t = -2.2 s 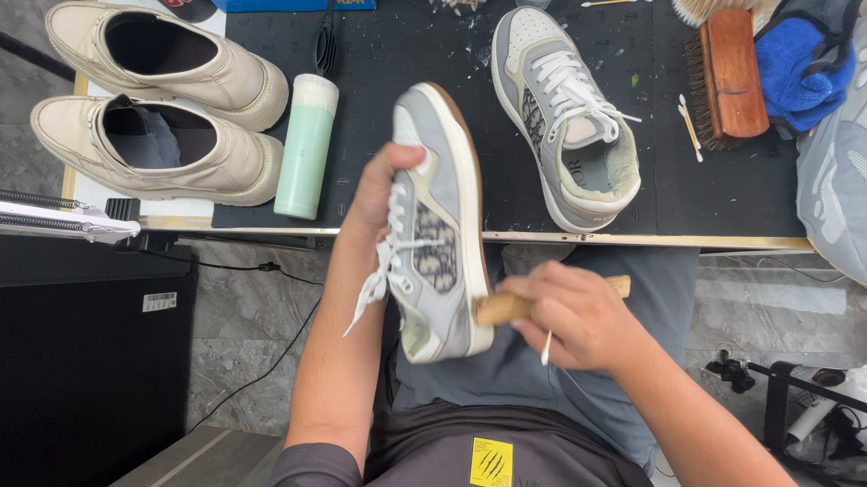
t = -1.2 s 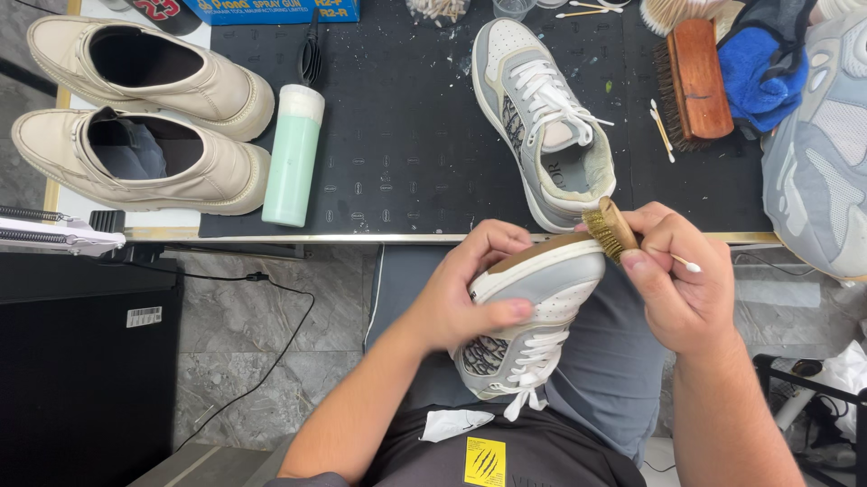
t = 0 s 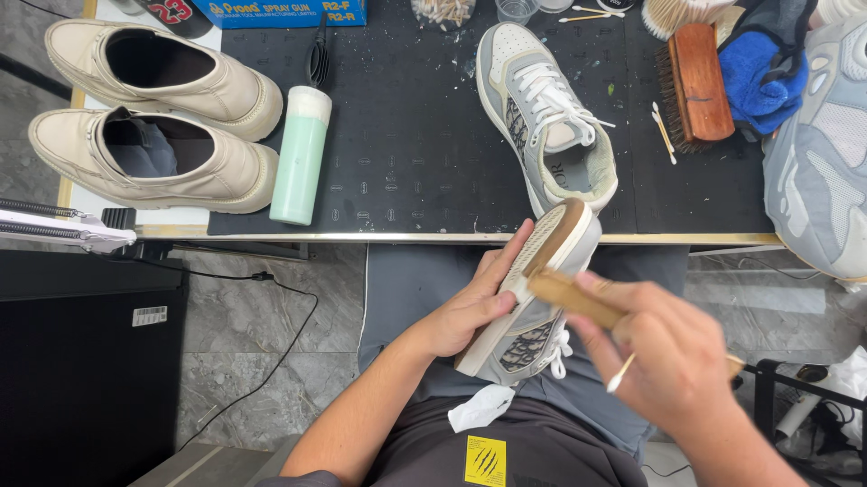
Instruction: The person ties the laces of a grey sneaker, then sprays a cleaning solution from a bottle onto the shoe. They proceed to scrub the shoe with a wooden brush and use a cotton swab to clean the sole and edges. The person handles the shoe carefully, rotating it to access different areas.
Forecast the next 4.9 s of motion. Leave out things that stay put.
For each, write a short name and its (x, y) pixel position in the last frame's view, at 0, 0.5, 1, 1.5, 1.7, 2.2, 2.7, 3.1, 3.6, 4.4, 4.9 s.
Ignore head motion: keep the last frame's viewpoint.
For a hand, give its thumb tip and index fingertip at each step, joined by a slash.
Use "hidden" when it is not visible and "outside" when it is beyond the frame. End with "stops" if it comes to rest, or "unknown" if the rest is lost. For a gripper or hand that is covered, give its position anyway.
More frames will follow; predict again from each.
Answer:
grey sneaker with white tag: (534, 295) (533, 295) (529, 290) (528, 281) (503, 247) (436, 202) (399, 213) (415, 216) (405, 210) (391, 207) (391, 215)
long wooden brush: (616, 318) (636, 304) (581, 342) (565, 379) (556, 376) (553, 360) (552, 322) (550, 301) (549, 296) (671, 222) (661, 225)
cotton swab: (622, 372) (648, 346) (584, 402) (536, 432) (533, 434) (559, 425) (560, 370) (561, 362) (570, 351) (659, 192) (548, 259)
left hand: (511, 297)/(526, 224) (529, 329)/(519, 230) (497, 335)/(515, 221) (514, 310)/(511, 213) (479, 280)/(457, 180) (373, 198)/(380, 161) (353, 243)/(327, 186) (383, 250)/(344, 191) (386, 254)/(335, 191) (365, 248)/(322, 199) (379, 254)/(322, 208)
right hand: (571, 315)/(631, 338) (589, 305)/(653, 326) (540, 347)/(595, 368) (514, 391)/(543, 394) (514, 387)/(538, 391) (514, 364)/(564, 393) (517, 320)/(565, 350) (521, 305)/(575, 335) (520, 297)/(570, 331) (631, 193)/(660, 205) (556, 274)/(552, 271)

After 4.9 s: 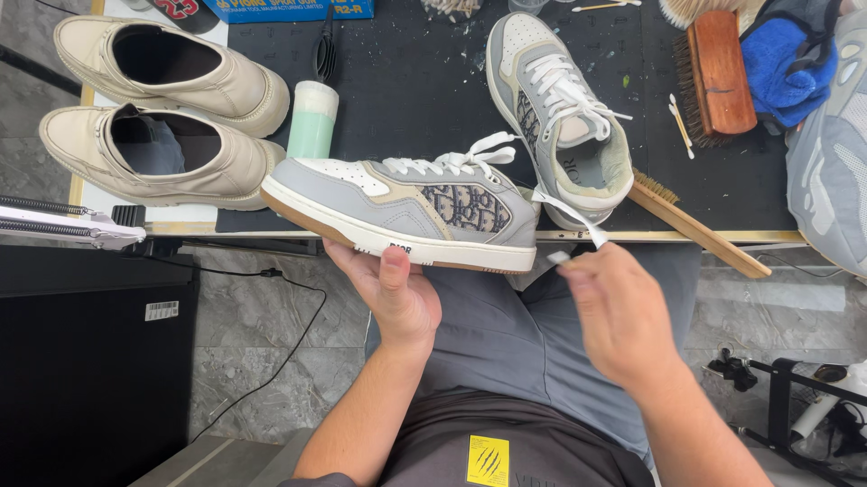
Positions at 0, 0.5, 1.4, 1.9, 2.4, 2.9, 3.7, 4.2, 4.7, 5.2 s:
grey sneaker with white tag: (406, 212) (417, 217) (420, 214) (416, 215) (438, 228) (445, 236) (536, 266) (562, 319) (546, 311) (547, 313)
cotton swab: (569, 261) (530, 252) (529, 272) (525, 274) (570, 269) (615, 264) (719, 279) (718, 307) (589, 364) (588, 354)
left hand: (395, 254)/(335, 204) (401, 261)/(343, 204) (375, 250)/(353, 196) (347, 246)/(352, 199) (346, 255)/(377, 203) (364, 274)/(387, 214) (486, 324)/(474, 255) (541, 381)/(548, 268) (530, 368)/(537, 254) (529, 371)/(539, 255)
right hand: (577, 277)/(573, 273) (540, 258)/(542, 245) (544, 277)/(543, 270) (542, 284)/(544, 275) (551, 311)/(575, 248) (559, 308)/(592, 284) (674, 287)/(685, 294) (728, 311)/(711, 320) (585, 361)/(603, 351) (572, 358)/(589, 349)

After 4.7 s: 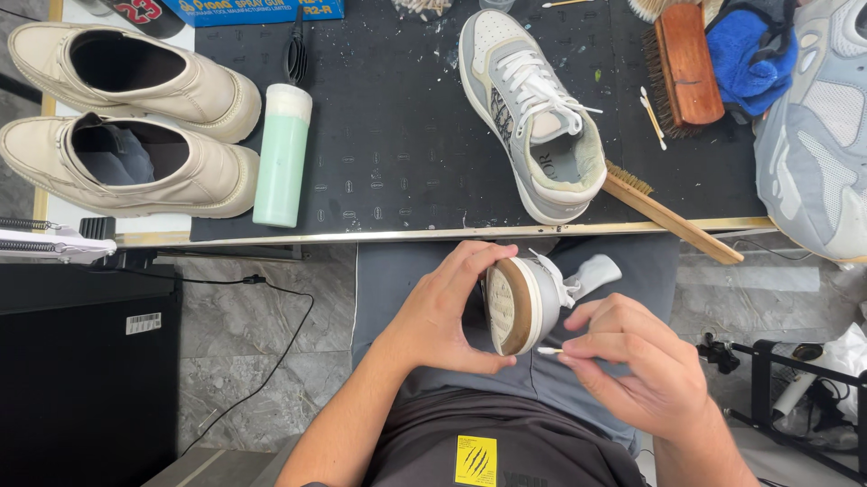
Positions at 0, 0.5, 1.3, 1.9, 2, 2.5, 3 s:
grey sneaker with white tag: (523, 303) (524, 305) (532, 329) (417, 180) (414, 158) (414, 128) (415, 131)
cotton swab: (558, 352) (557, 342) (571, 307) (675, 184) (676, 153) (630, 37) (630, 37)
grey sneaker with white laces: (531, 115) (531, 115) (531, 115) (531, 115) (531, 115) (531, 115) (501, 110)
left hand: (509, 360)/(511, 247) (509, 364)/(514, 248) (503, 384)/(535, 278) (346, 149)/(395, 122) (348, 124)/(392, 104) (376, 106)/(364, 72) (403, 143)/(354, 97)
right hand: (561, 351)/(577, 339) (549, 349)/(564, 338) (571, 311)/(569, 305) (672, 192)/(670, 183) (675, 165)/(670, 159) (639, 120)/(651, 85) (515, 187)/(535, 137)

